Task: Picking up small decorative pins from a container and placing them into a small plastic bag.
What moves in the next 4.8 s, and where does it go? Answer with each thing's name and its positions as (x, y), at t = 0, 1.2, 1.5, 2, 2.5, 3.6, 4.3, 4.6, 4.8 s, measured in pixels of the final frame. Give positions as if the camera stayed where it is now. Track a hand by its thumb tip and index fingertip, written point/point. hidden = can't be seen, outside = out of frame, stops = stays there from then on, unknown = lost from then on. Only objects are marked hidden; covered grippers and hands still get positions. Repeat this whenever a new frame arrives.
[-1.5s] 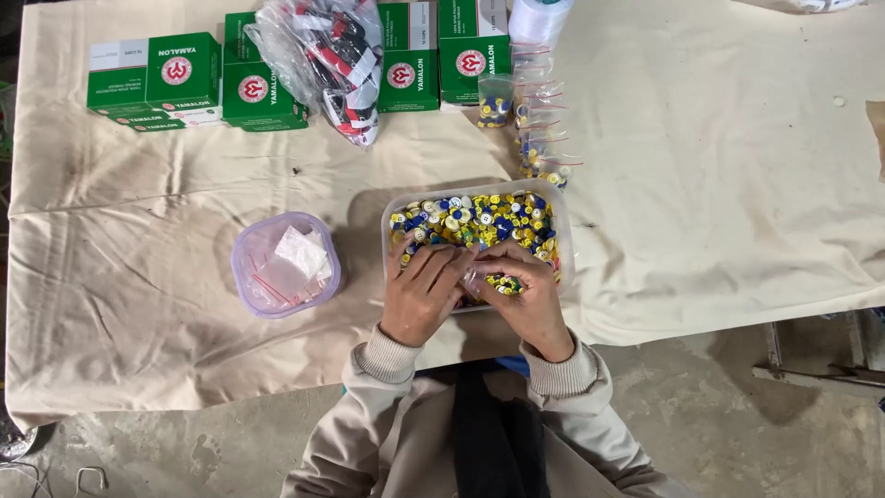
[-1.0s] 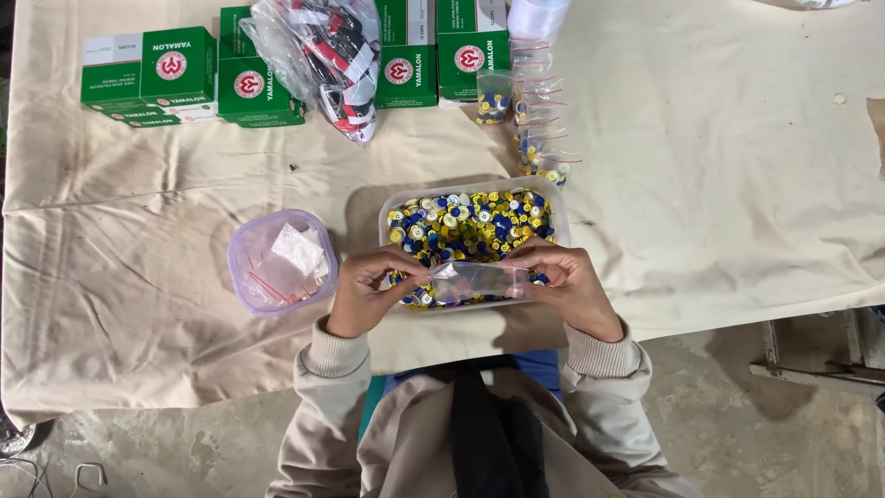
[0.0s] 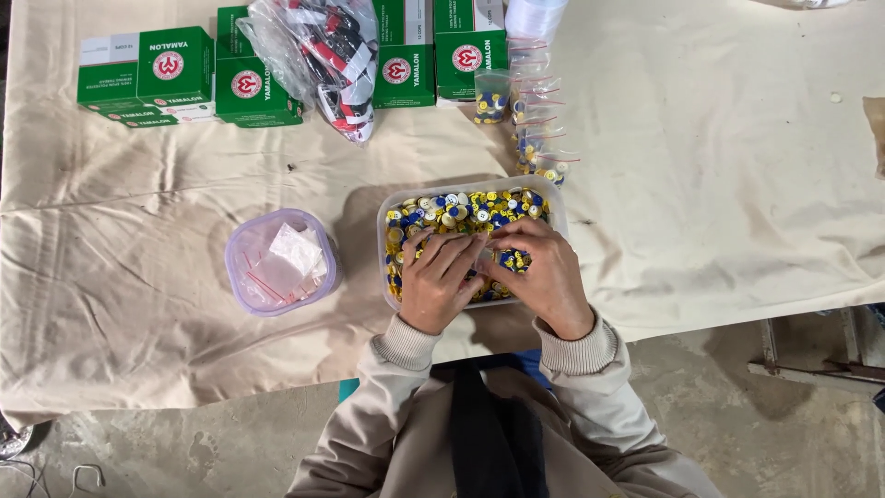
small clear zip bag: (483, 257) (471, 245) (478, 247) (476, 247) (476, 247) (475, 249) (468, 245) stops
pinch of pink and blue pins: hidden (511, 241) (503, 246) (492, 246) (491, 247) (490, 246) hidden hidden hidden
left hand: (483, 258)/(484, 236) (483, 254)/(465, 217) (488, 257)/(473, 219) (486, 255)/(473, 220) (482, 256)/(473, 220) (487, 257)/(473, 222) (480, 252)/(464, 219) stops
right hand: (478, 259)/(491, 251) (508, 250)/(511, 236) (508, 252)/(509, 240) (494, 257)/(495, 241) (494, 257)/(490, 238) (491, 248)/(493, 230) (480, 276)/(484, 272) (486, 267)/(483, 261) (491, 257)/(488, 250)

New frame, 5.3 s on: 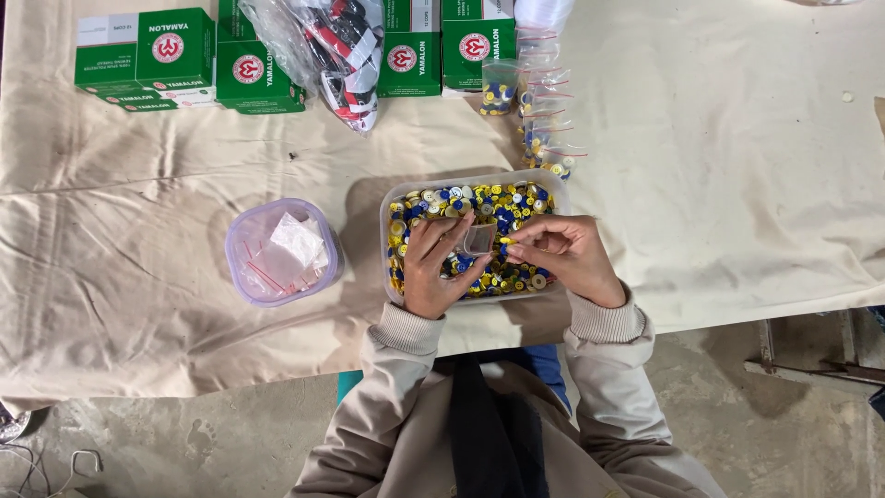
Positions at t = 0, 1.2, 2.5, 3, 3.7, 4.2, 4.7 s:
right hand: (509, 251)/(506, 240) (490, 236)/(493, 224) (491, 263)/(487, 253) (493, 243)/(493, 234) (487, 244)/(486, 228) (488, 250)/(493, 238) (482, 248)/(490, 240)

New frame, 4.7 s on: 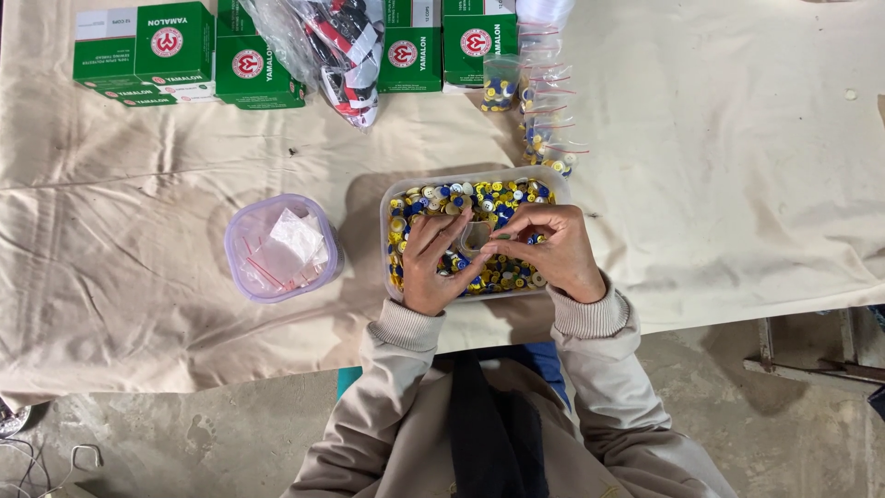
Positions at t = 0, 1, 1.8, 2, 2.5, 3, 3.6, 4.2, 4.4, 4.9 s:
small clear zip bag: (473, 238) (462, 232) (467, 234) (470, 235) (472, 236) (470, 236) (470, 236) (466, 235) (455, 231) (455, 230)
pinch of blue and white pins: hidden hidden (505, 216) (499, 224) (488, 231) (482, 229) (481, 226) hidden hidden hidden
left hand: (484, 247)/(469, 211) (472, 240)/(453, 207) (479, 243)/(457, 205) (483, 244)/(462, 205) (482, 245)/(464, 207) (482, 244)/(465, 209) (482, 245)/(465, 208) (479, 244)/(458, 206) (472, 238)/(443, 201) (470, 237)/(441, 204)
right hand: (483, 245)/(490, 237) (476, 243)/(479, 228) (508, 224)/(508, 210) (499, 232)/(499, 217) (487, 237)/(490, 223) (479, 235)/(481, 220) (486, 232)/(484, 219) (486, 225)/(482, 210) (482, 226)/(476, 218) (472, 242)/(468, 234)

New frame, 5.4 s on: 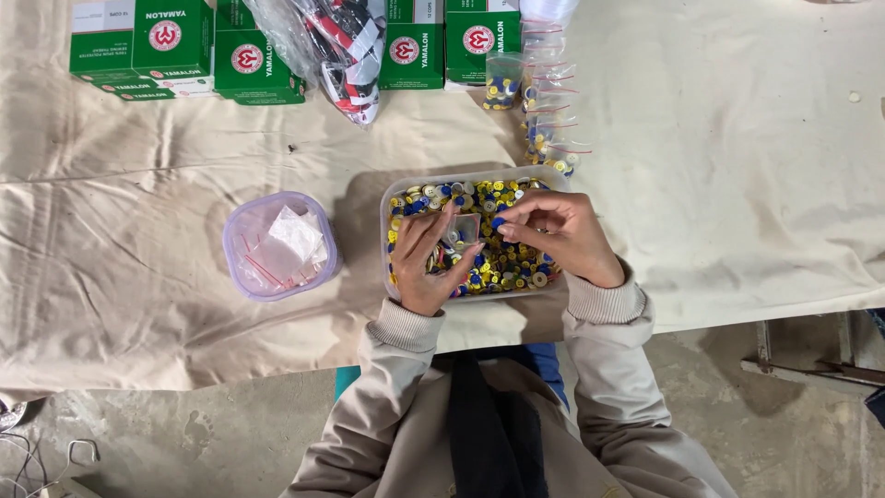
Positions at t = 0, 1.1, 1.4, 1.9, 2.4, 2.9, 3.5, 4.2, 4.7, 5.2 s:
blue round pin: (498, 224) (469, 233) hidden hidden hidden hidden hidden hidden hidden hidden
white round pin: hidden hidden hidden hidden hidden (506, 211) (489, 222) hidden hidden hidden
right hand: (504, 229)/(498, 217) (488, 223)/(487, 207) (488, 228)/(486, 207) (494, 214)/(489, 193) (496, 211)/(497, 211) (493, 217)/(490, 202) (474, 230)/(471, 216) (486, 216)/(476, 197) (496, 250)/(496, 237) (493, 241)/(492, 235)

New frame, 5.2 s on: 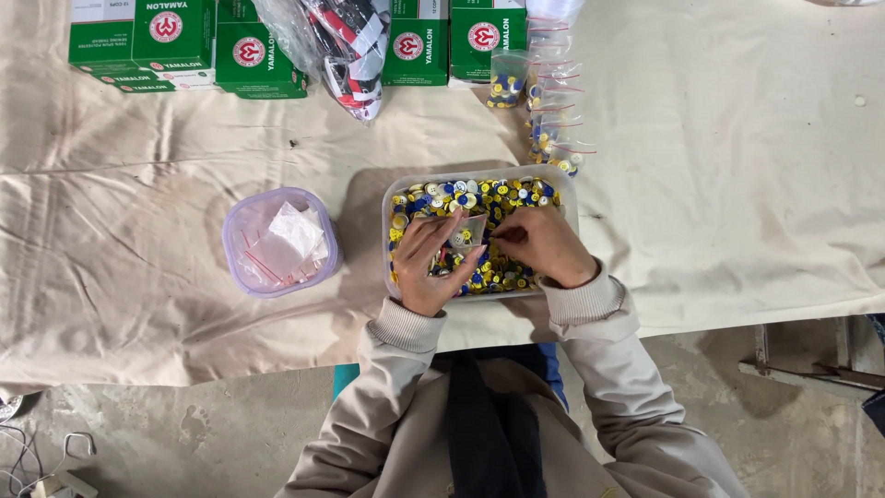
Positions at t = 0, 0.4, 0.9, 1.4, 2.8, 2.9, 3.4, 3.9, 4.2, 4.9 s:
right hand: (494, 241)/(493, 234) (508, 231)/(497, 222) (484, 240)/(478, 208) (505, 228)/(500, 223) (490, 236)/(479, 218) (489, 238)/(478, 218) (492, 240)/(483, 216) (478, 220)/(478, 211) (473, 224)/(477, 217) (488, 213)/(482, 203)

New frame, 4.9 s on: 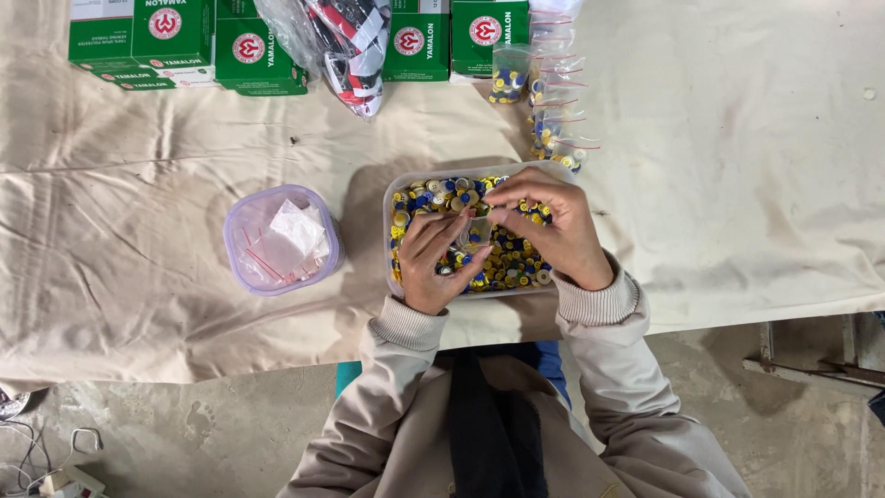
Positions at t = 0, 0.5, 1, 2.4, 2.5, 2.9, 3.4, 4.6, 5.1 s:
right hand: (490, 211)/(483, 200) (493, 250)/(497, 241) (489, 242)/(485, 242) (495, 238)/(486, 222) (496, 241)/(487, 222) (492, 219)/(491, 199) (504, 219)/(495, 215) (483, 226)/(480, 211) (493, 239)/(486, 215)

